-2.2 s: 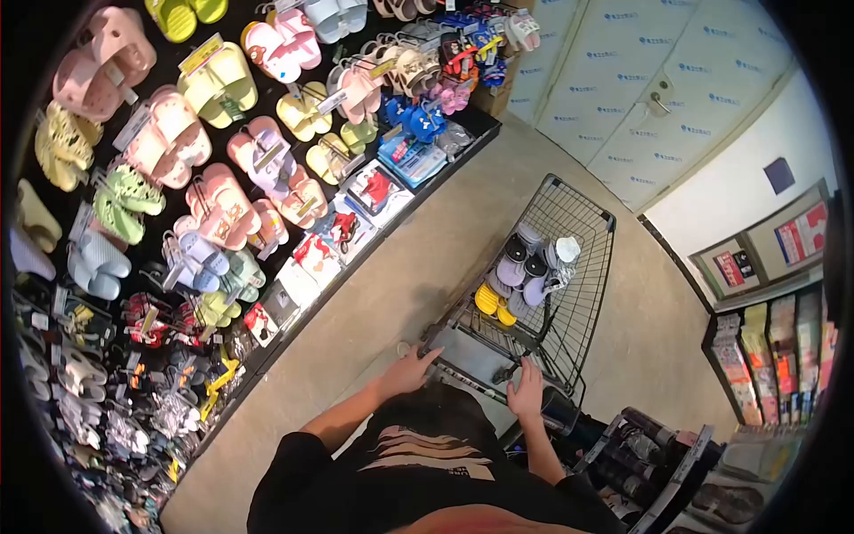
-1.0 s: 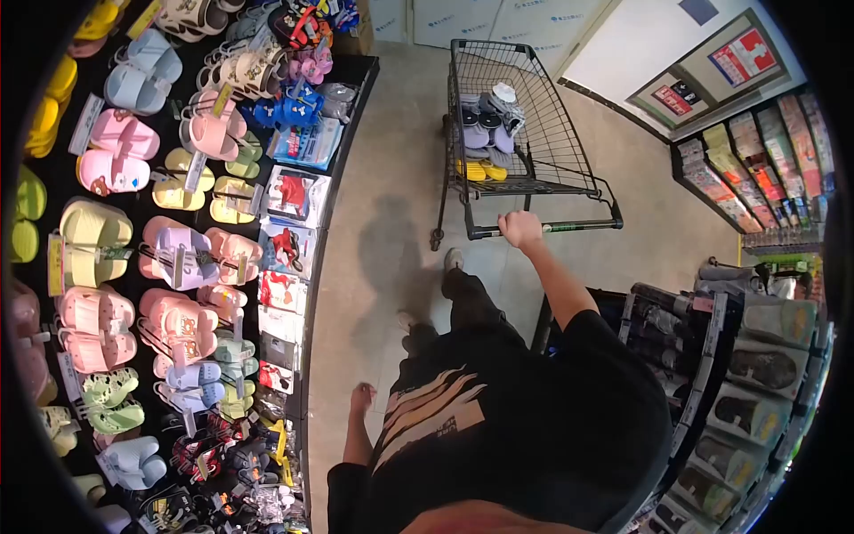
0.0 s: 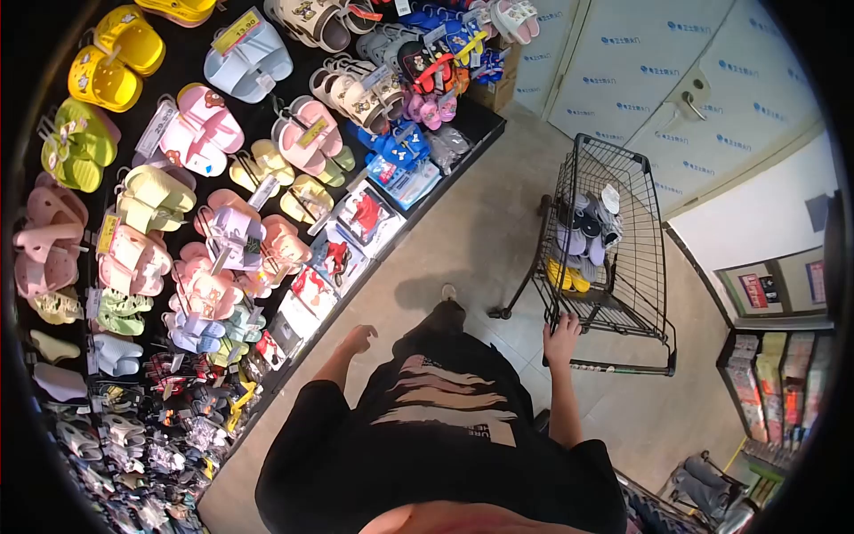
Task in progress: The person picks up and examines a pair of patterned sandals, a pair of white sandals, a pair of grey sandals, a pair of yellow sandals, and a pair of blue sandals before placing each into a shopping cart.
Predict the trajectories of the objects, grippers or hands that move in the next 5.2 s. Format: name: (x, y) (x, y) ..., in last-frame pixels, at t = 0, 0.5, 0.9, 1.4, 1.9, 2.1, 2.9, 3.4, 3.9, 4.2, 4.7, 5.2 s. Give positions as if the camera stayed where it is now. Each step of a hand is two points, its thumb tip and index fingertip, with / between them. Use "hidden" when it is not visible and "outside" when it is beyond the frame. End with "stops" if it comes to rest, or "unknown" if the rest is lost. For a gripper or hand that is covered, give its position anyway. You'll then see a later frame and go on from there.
black wire shopping cart: (603, 251) (604, 228) (606, 234) (626, 214) (619, 200) (619, 200) (605, 234) stops
pair of white and navy patterned sandals: (608, 211) (608, 211) (608, 211) (608, 211) (595, 210) (601, 212) (616, 234) (507, 273) (456, 263) (453, 258) (454, 277) (445, 283)
left hand: (363, 342)/(375, 335) (418, 290)/(424, 287) (517, 273)/(528, 263) (552, 294)/(549, 286) (550, 288)/(552, 275) (547, 287)/(549, 273) (552, 282)/(558, 264) (471, 331)/(477, 310) (420, 336)/(428, 325) (414, 345)/(426, 337) (406, 350)/(423, 334) (402, 356)/(416, 344)
right hand: (547, 326)/(563, 312) (544, 290)/(554, 284) (599, 268)/(607, 261) (611, 214)/(615, 214) (606, 208)/(607, 205) (620, 199)/(621, 197) (661, 212)/(665, 199) (530, 294)/(531, 273) (505, 328)/(519, 281) (510, 302)/(518, 270) (509, 312)/(510, 283) (496, 315)/(494, 286)

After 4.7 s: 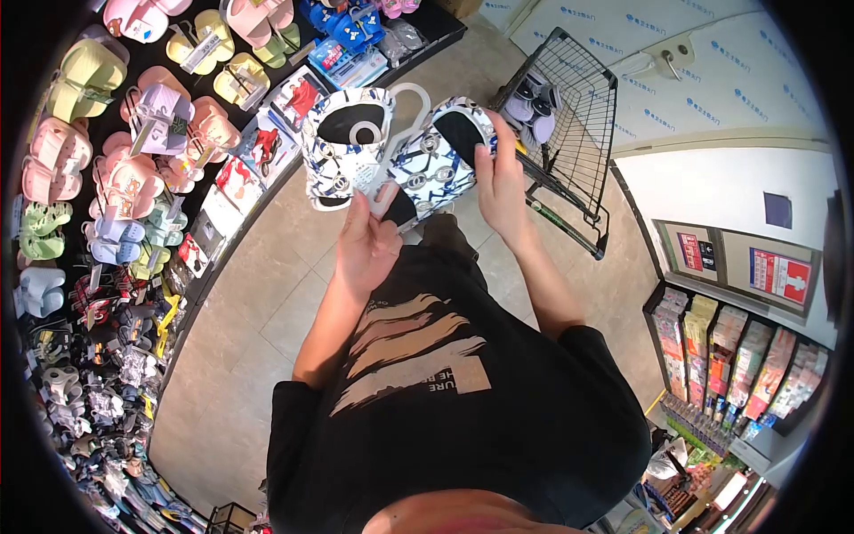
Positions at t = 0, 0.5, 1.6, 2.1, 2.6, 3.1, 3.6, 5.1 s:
black wire shopping cart: (563, 133) (563, 133) (563, 133) (563, 133) (563, 133) (563, 133) (556, 113) (432, 187)
pair of white and navy patterned sandals: (394, 156) (379, 167) (374, 187) (378, 183) (375, 165) (410, 148) (370, 176) (236, 419)
left hand: (350, 195)/(371, 176) (342, 207)/(359, 193) (375, 221)/(383, 211) (367, 221)/(367, 200) (366, 212)/(362, 178) (419, 161)/(419, 141) (366, 183)/(376, 162) (235, 460)/(222, 433)
right hand: (485, 145)/(488, 114) (472, 143)/(470, 113) (364, 200)/(345, 175) (372, 200)/(377, 190) (475, 164)/(474, 128) (487, 134)/(472, 100) (499, 186)/(497, 173) (322, 215)/(341, 228)

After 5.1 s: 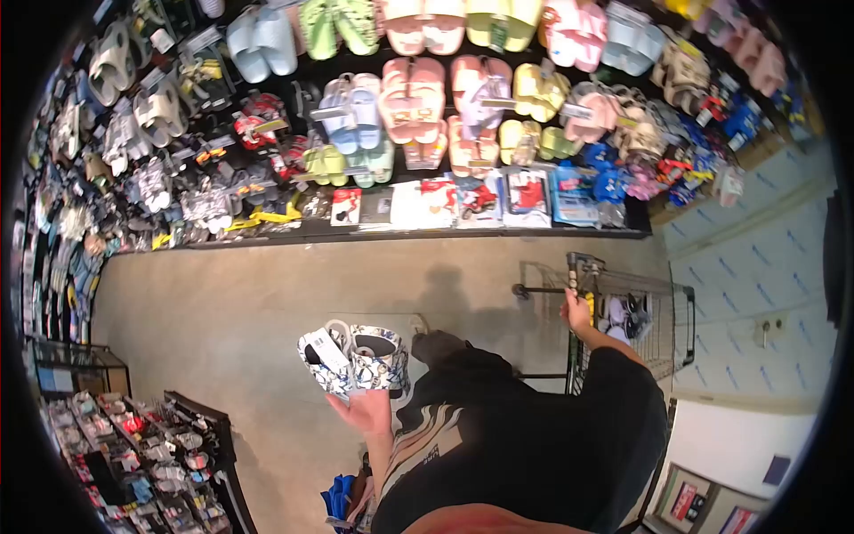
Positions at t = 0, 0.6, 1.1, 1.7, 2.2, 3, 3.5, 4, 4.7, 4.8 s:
black wire shopping cart: (627, 327) (589, 304) (542, 287) (445, 294) (390, 312) (324, 315) (271, 308) (207, 297) (190, 301) (181, 297)
pair of white and navy patterned sandals: (355, 359) (259, 296) (210, 325) (165, 336) (131, 297) (114, 317) (101, 311) (84, 279) (70, 220) (68, 216)
left hand: (327, 392)/(341, 357) (234, 328)/(254, 297) (197, 342)/(206, 323) (158, 344)/(162, 331) (126, 310)/(132, 299) (108, 324)/(112, 312) (97, 318)/(100, 310) (80, 289)/(84, 280) (69, 229)/(72, 223) (68, 224)/(70, 218)
right hand: (567, 289)/(565, 308) (519, 262)/(509, 282) (450, 276)/(467, 281) (335, 317)/(349, 321) (298, 334)/(308, 357) (224, 333)/(238, 337) (187, 330)/(202, 327) (141, 300)/(149, 301) (140, 281)/(143, 279) (134, 276)/(136, 273)

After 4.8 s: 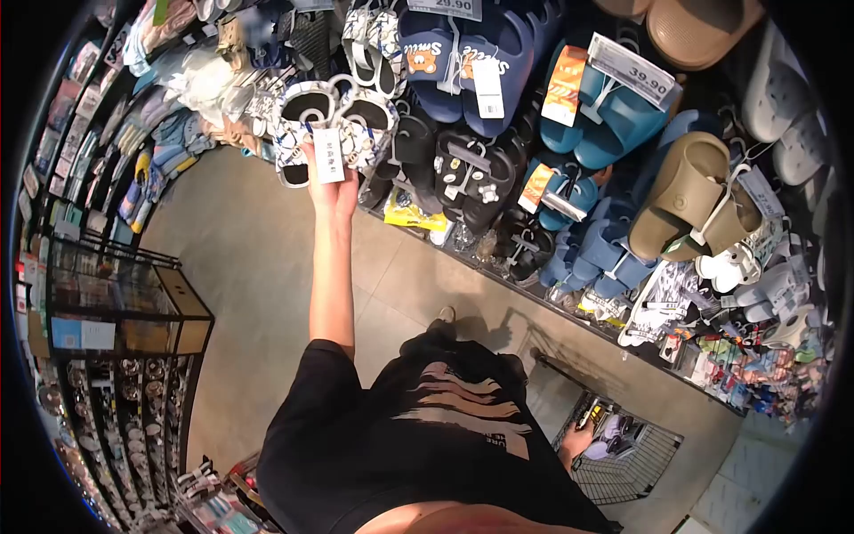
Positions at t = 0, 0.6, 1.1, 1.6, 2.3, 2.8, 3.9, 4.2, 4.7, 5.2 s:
black wire shopping cart: (619, 449) (602, 435) (598, 430) (600, 428) (591, 434) (588, 468) (591, 474) (601, 479) (623, 505) (641, 509)
pair of white and navy patterned sandals: (334, 127) (338, 53) (342, 44) (357, 38) (357, 52) (357, 52) (357, 52) (357, 52) (357, 52) hidden
left hand: (301, 147)/(321, 131) (303, 62)/(320, 49) (305, 58)/(326, 43) (328, 44)/(349, 39) (372, 228)/(382, 217) (470, 394)/(493, 388) (540, 445)/(554, 441) (555, 449)/(571, 451) (583, 482)/(593, 485) (627, 389)/(634, 397)
right hand: (576, 424)/(585, 421) (557, 395)/(563, 397) (552, 387)/(557, 389) (552, 388)/(560, 388) (543, 396)/(547, 400) (530, 433)/(535, 432) (519, 497)/(529, 501) (536, 505)/(548, 507) (599, 510)/(602, 513) (624, 495)/(622, 500)

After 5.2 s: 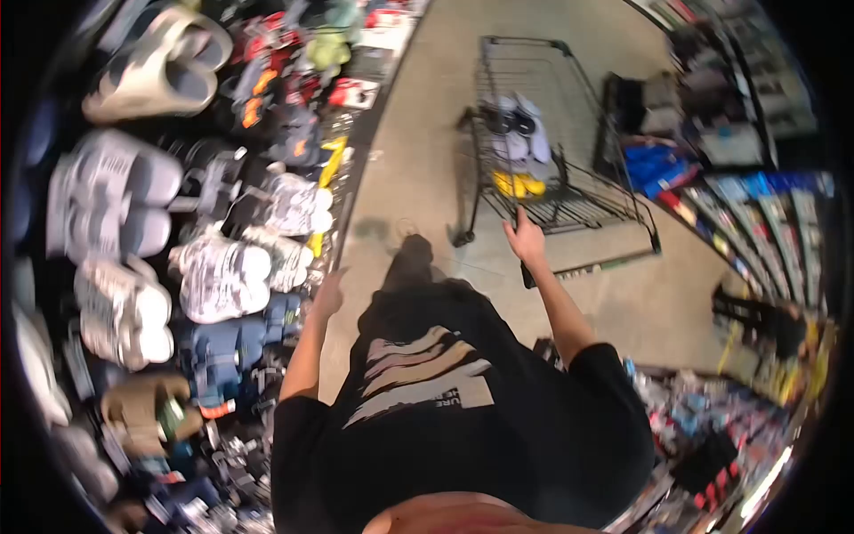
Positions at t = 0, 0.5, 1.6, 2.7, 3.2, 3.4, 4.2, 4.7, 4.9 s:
black wire shopping cart: (550, 154) (546, 137) (543, 122) stops
pair of grey SMILE sandals: (516, 109) (516, 109) (512, 106) (521, 58) (507, 20) (478, 6) outside (351, 47) (362, 50)
left hand: (334, 291)/(346, 269) (342, 272)/(345, 262) (357, 179)/(354, 182) (387, 167)/(387, 162) (395, 137)/(396, 129) (395, 111)/(395, 103) (357, 65)/(330, 55) (364, 33)/(365, 27) (341, 28)/(347, 27)
right hand: (505, 225)/(521, 211) (528, 173)/(528, 186) (516, 111)/(515, 109) (555, 52)/(555, 51) outside outside outside outside outside

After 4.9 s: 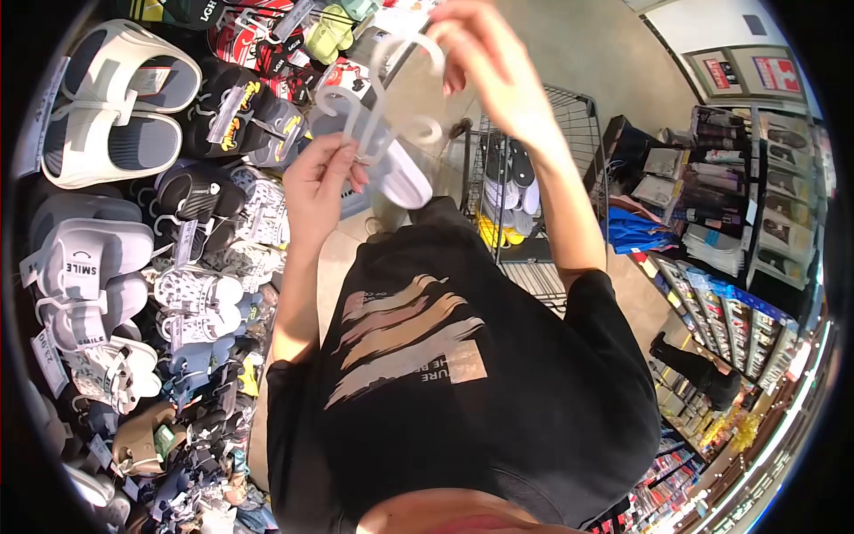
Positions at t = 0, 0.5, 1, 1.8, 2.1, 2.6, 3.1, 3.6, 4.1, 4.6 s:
pair of grey SMILE sandals: (371, 163) (377, 190) (383, 114) (346, 134) (340, 146) (316, 143) (315, 147) (344, 155) (319, 152) (320, 150)
left hand: (350, 148)/(357, 141) (325, 168)/(335, 164) (370, 200)/(375, 202) (354, 190)/(353, 175) (331, 183)/(339, 170) (312, 179)/(333, 177) (327, 185)/(348, 179) (330, 190)/(329, 189) (315, 175)/(321, 176) (306, 184)/(313, 161)
right hand: (452, 36)/(433, 17) (403, 155)/(393, 142) (434, 104)/(424, 78) (398, 122)/(386, 91) (371, 142)/(367, 69) (364, 193)/(361, 165) (357, 204)/(376, 148) (404, 141)/(416, 90) (380, 179)/(367, 115) (387, 129)/(387, 95)

